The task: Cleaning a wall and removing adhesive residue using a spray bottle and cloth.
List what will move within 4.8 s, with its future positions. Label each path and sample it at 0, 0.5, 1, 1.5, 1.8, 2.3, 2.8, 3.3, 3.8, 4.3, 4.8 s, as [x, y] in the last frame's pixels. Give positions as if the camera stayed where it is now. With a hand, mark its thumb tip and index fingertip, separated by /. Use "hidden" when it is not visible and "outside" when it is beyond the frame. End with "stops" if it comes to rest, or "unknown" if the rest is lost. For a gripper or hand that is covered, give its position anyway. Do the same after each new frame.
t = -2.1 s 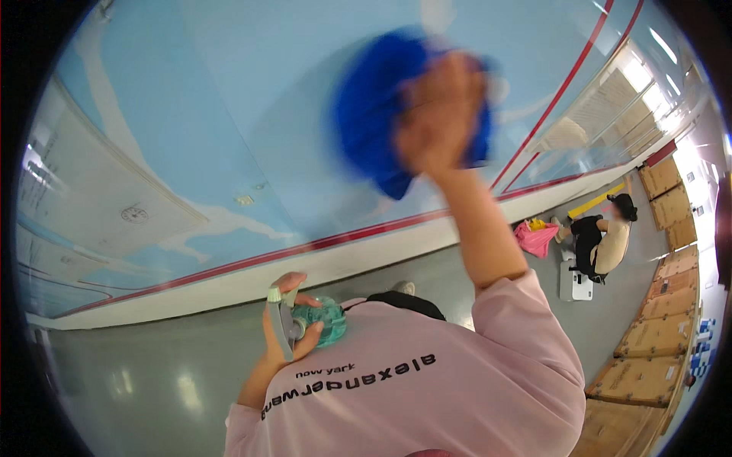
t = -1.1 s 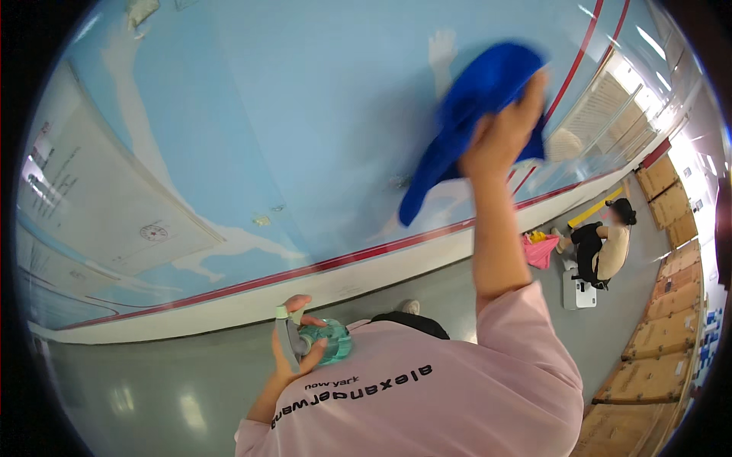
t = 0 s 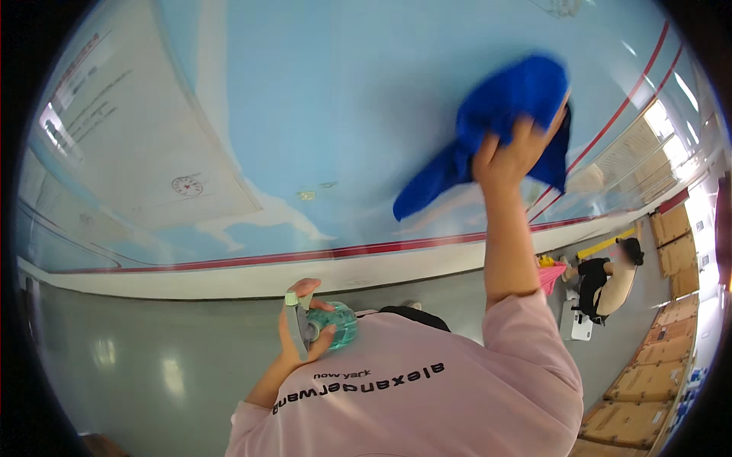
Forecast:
blue cloth: [503, 120] [361, 142] [340, 246] [401, 281] [381, 237] [370, 227] stops
left hand: [330, 327]/[308, 285] [334, 327]/[312, 285] [333, 332]/[307, 293] [338, 331]/[315, 291] [337, 332]/[313, 290] [334, 329]/[307, 293] stops
right hand: [477, 124]/[521, 86] [334, 169]/[357, 145] [318, 249]/[299, 239] [384, 271]/[381, 258] [367, 209]/[380, 210] [349, 180]/[375, 195] [347, 177]/[371, 192] [350, 175]/[368, 187] [342, 175]/[363, 187] stops

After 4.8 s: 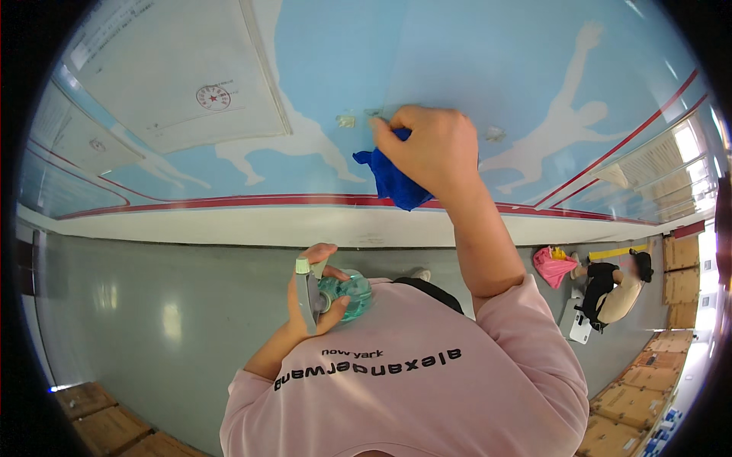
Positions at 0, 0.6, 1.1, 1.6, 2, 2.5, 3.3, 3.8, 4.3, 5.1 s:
blue cloth: [397, 178] [390, 180] [388, 177] [487, 185] [466, 185] [468, 183] [477, 183] [481, 183] [467, 207] [455, 248]
right hand: [374, 123]/[396, 133] [364, 120]/[386, 131] [377, 132]/[385, 138] [495, 141]/[506, 148] [474, 138]/[487, 148] [482, 140]/[493, 150] [491, 141]/[501, 149] [506, 153]/[503, 150] [469, 177]/[473, 174] [465, 189]/[458, 190]

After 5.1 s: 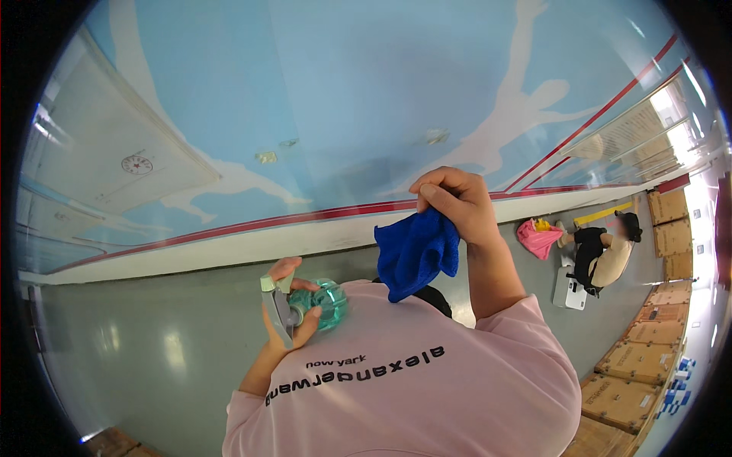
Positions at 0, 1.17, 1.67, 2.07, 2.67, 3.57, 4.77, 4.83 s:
blue cloth: [416, 250] [441, 185] [437, 184] [432, 183] [428, 182] [442, 184] stops
right hand: [419, 188]/[412, 190] [437, 135]/[452, 142] [431, 132]/[446, 138] [426, 131]/[442, 137] [430, 130]/[441, 136] [433, 133]/[452, 141] stops

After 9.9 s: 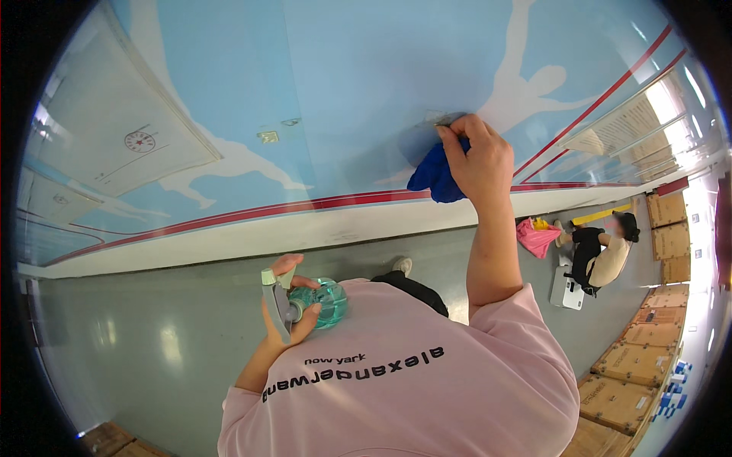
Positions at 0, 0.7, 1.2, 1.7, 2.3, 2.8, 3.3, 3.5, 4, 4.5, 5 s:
blue cloth: [438, 173] [437, 173] [434, 177] [440, 179] [436, 178] [440, 179] [436, 181] [433, 186] [432, 168] [427, 161] [437, 169]
green spray bottle: [312, 304] [311, 303] [311, 303] [311, 303] [311, 302] [308, 303] [321, 305] [333, 307] [339, 309] [345, 284] [327, 294]
left hand: [314, 305]/[289, 260] [313, 304]/[288, 260] [313, 305]/[287, 259] [313, 304]/[287, 260] [312, 304]/[287, 257] [309, 305]/[284, 258] [323, 307]/[293, 260] [337, 309]/[304, 265] [343, 311]/[304, 273] [346, 285]/[322, 243] [333, 296]/[306, 252]
right hand: [435, 127]/[455, 135] [434, 128]/[454, 136] [432, 126]/[454, 137] [429, 131]/[451, 140] [437, 128]/[454, 137] [430, 132]/[457, 142] [429, 136]/[447, 141] [405, 153]/[435, 150] [407, 128]/[452, 136] [407, 124]/[444, 135] [407, 140]/[421, 121]

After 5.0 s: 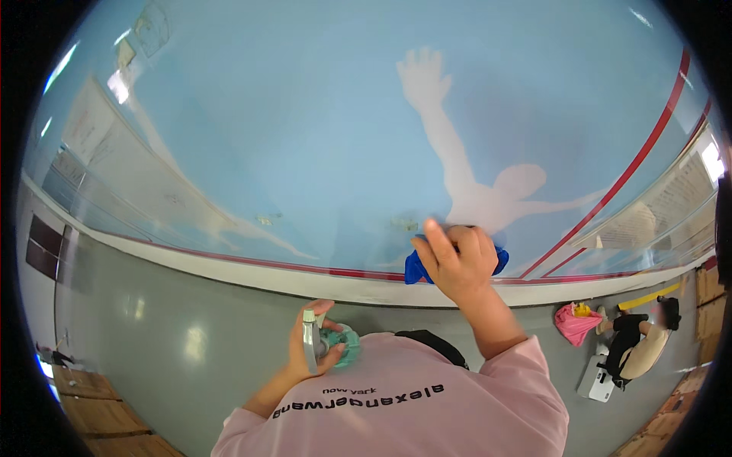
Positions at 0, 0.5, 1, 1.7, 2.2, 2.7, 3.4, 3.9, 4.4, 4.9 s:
blue cloth: [440, 263] [425, 262] [426, 260] [424, 262] [407, 263] [411, 259] [419, 260] [419, 260] [416, 264] [429, 258]
green spray bottle: [334, 344] [319, 350] [319, 349] [316, 351] [319, 352] stops
left hand: [340, 347]/[324, 307] [327, 350]/[314, 309] [325, 351]/[309, 310] [326, 352]/[311, 311] [327, 351]/[312, 310] [329, 353]/[314, 311] stops
right hand: [421, 232]/[429, 219] [413, 240]/[391, 227] [403, 230]/[394, 216] [394, 234]/[385, 220] [402, 235]/[384, 225] [411, 233]/[394, 220] [424, 231]/[412, 218] [419, 236]/[411, 219] [424, 236]/[411, 224] [431, 230]/[438, 210]

